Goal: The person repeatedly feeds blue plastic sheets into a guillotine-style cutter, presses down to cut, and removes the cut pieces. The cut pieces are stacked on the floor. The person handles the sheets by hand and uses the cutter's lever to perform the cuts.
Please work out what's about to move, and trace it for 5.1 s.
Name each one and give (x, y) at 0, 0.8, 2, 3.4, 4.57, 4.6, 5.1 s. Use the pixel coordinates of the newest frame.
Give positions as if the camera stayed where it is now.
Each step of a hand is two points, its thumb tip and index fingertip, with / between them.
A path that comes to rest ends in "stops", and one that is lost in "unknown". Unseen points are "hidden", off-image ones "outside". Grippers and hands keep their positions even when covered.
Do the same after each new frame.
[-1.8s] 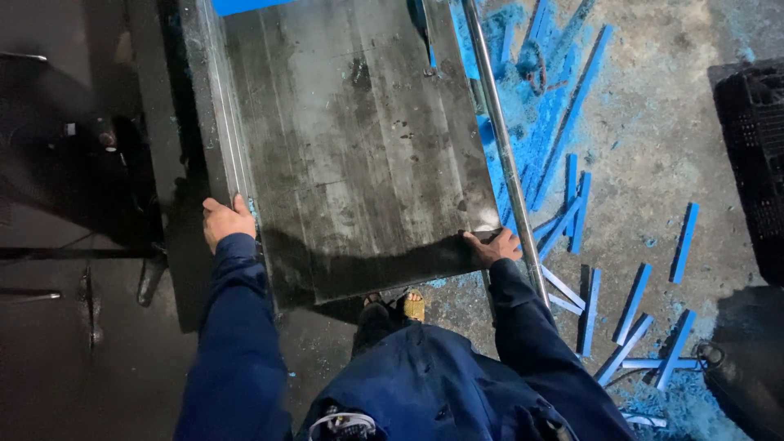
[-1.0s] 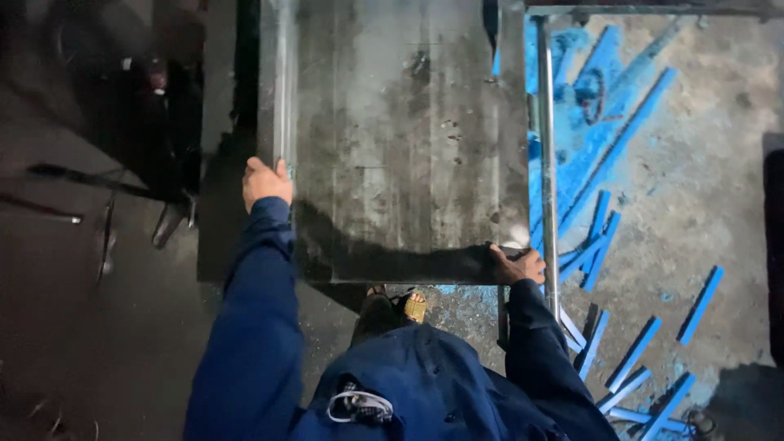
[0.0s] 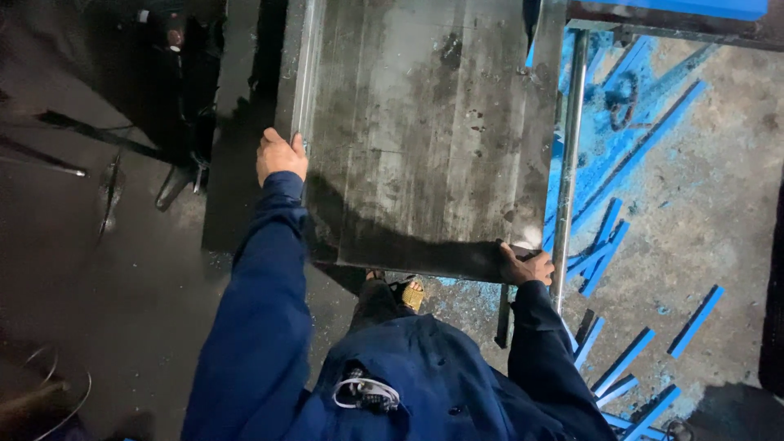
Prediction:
left hand: (299, 136)/(274, 138) (297, 139)/(270, 138) (420, 7)/outside (406, 26)/outside (404, 69)/(367, 23) (404, 71)/(367, 25) (401, 103)/(363, 55)
right hand: (501, 246)/(547, 253) (497, 249)/(537, 255) (498, 252)/(541, 251) (480, 145)/(509, 120) (432, 54)/(456, 34) (432, 57)/(456, 36) (430, 91)/(455, 66)

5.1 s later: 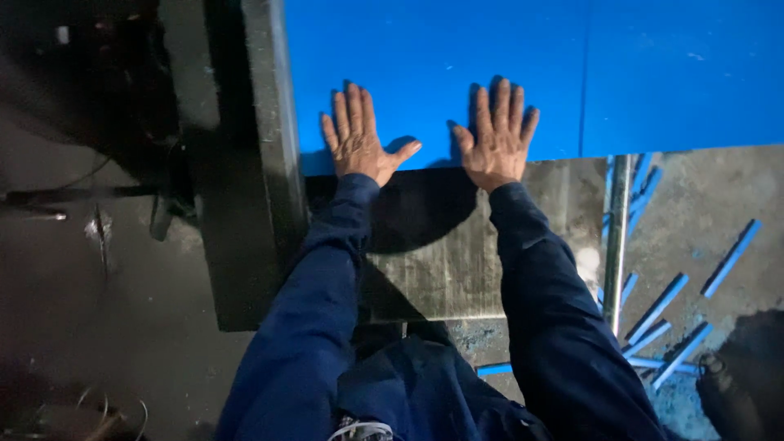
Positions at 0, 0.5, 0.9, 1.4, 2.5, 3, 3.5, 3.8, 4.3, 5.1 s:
blue plastic panel: (435, 76) (444, 183) (466, 319) (457, 302) (609, 275) (731, 140) outside stops
left hand: (419, 147)/(360, 90) (423, 262)/(370, 214) (399, 354)/(343, 330) (343, 327)/(330, 322) (419, 331)/(401, 316) (583, 224)/(572, 233) (720, 235)/(704, 218) (529, 218)/(522, 201) (289, 246)/(254, 242) (303, 229)/(263, 231)
right hand: (456, 127)/(484, 88) (459, 251)/(482, 216) (487, 369)/(517, 334) (553, 342)/(575, 334) (724, 301)/(712, 307) (740, 286)/(734, 280) (638, 389)/(632, 386) (670, 359)/(691, 360) (550, 315)/(599, 307) (548, 311)/(589, 302)

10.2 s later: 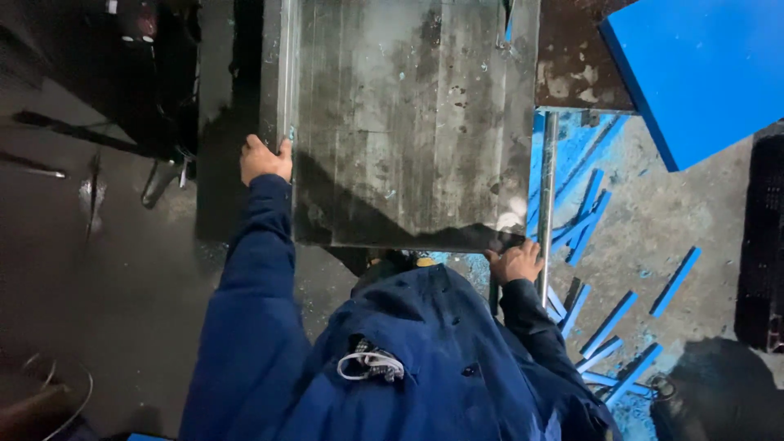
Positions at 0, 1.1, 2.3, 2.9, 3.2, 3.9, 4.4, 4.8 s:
blue plastic panel: outside outside outside outside outside (426, 121) (412, 155) (406, 168)
narrow blue plastic strip: hidden hidden outside outside outside outside (518, 58) (583, 193)
left hand: (285, 144)/(250, 140) (299, 107)/(268, 82) outside (364, 48)/(349, 16) (364, 70)/(348, 39) (359, 220)/(341, 192) (308, 242)/(277, 238) (301, 243)/(276, 234)
right hand: (485, 252)/(513, 251) (431, 142)/(450, 115) (389, 3)/outside (388, 47)/(409, 21) (389, 69)/(410, 43) (422, 209)/(434, 187) (509, 110)/(517, 120) (583, 258)/(599, 271)

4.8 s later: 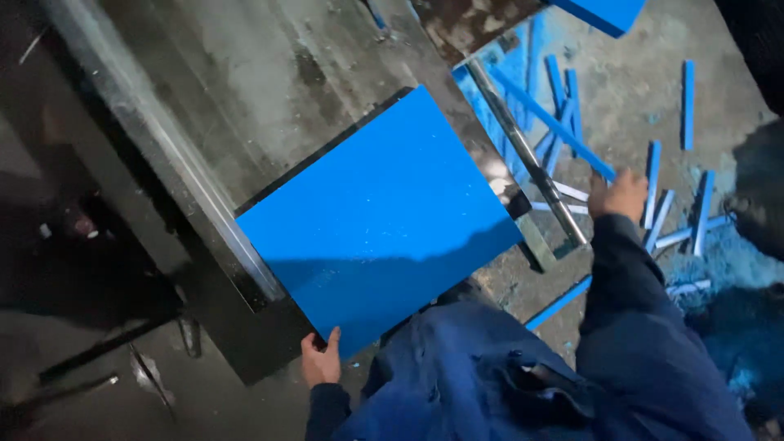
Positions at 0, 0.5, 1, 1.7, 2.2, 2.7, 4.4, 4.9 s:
blue plastic panel: (377, 223) (397, 234) (558, 122) outside outside hidden hidden hidden
narrow blue plastic strip: (554, 125) (582, 285) (582, 285) (582, 285) (582, 285) (582, 285) hidden hidden
left hand: (336, 330)/(311, 334) (336, 324)/(314, 332) (419, 243)/(428, 246) (538, 81)/(517, 76) (498, 291)/(495, 286) (522, 342)/(512, 342) outside outside
right hand: (593, 174)/(616, 175) (492, 241)/(495, 235) (642, 121)/(633, 115) (625, 278)/(624, 286) (506, 378)/(511, 375) outside unknown

